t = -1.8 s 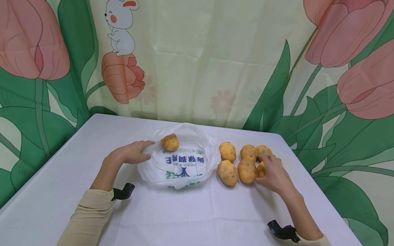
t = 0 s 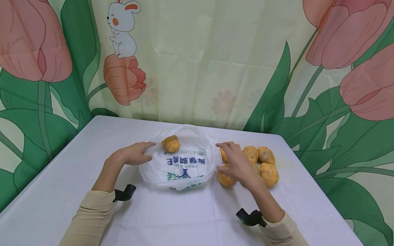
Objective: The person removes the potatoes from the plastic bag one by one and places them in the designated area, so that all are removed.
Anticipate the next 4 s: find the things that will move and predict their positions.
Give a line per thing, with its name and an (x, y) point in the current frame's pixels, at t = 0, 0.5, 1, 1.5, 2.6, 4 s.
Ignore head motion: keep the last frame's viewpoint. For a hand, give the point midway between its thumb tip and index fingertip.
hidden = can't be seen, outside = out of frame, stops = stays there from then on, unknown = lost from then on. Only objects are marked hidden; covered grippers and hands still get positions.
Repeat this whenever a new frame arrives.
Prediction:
right hand: (219, 157) (205, 152) (193, 149) (184, 146) (175, 144) (171, 143)

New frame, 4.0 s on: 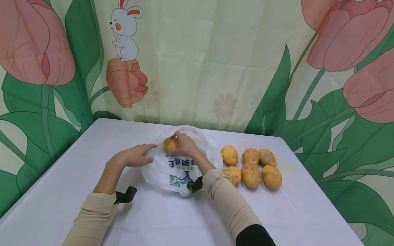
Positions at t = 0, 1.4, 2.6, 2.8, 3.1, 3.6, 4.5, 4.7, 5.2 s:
yellow potato with brown patches: (172, 145) (179, 148) (199, 151) (204, 152) (211, 153) (218, 156) (240, 162) (243, 162) (249, 163)
right hand: (172, 145) (179, 150) (201, 154) (206, 155) (213, 156) (222, 159) (244, 165) (246, 166) (254, 166)

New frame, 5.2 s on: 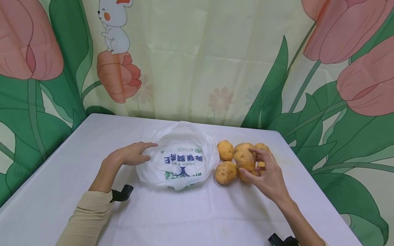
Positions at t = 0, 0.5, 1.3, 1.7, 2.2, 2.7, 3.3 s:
yellow potato with brown patches: (244, 158) (256, 157) (283, 162) (289, 166) (289, 170) (286, 172) hidden
right hand: (249, 161) (261, 161) (288, 164) (293, 167) (293, 171) (291, 172) unknown

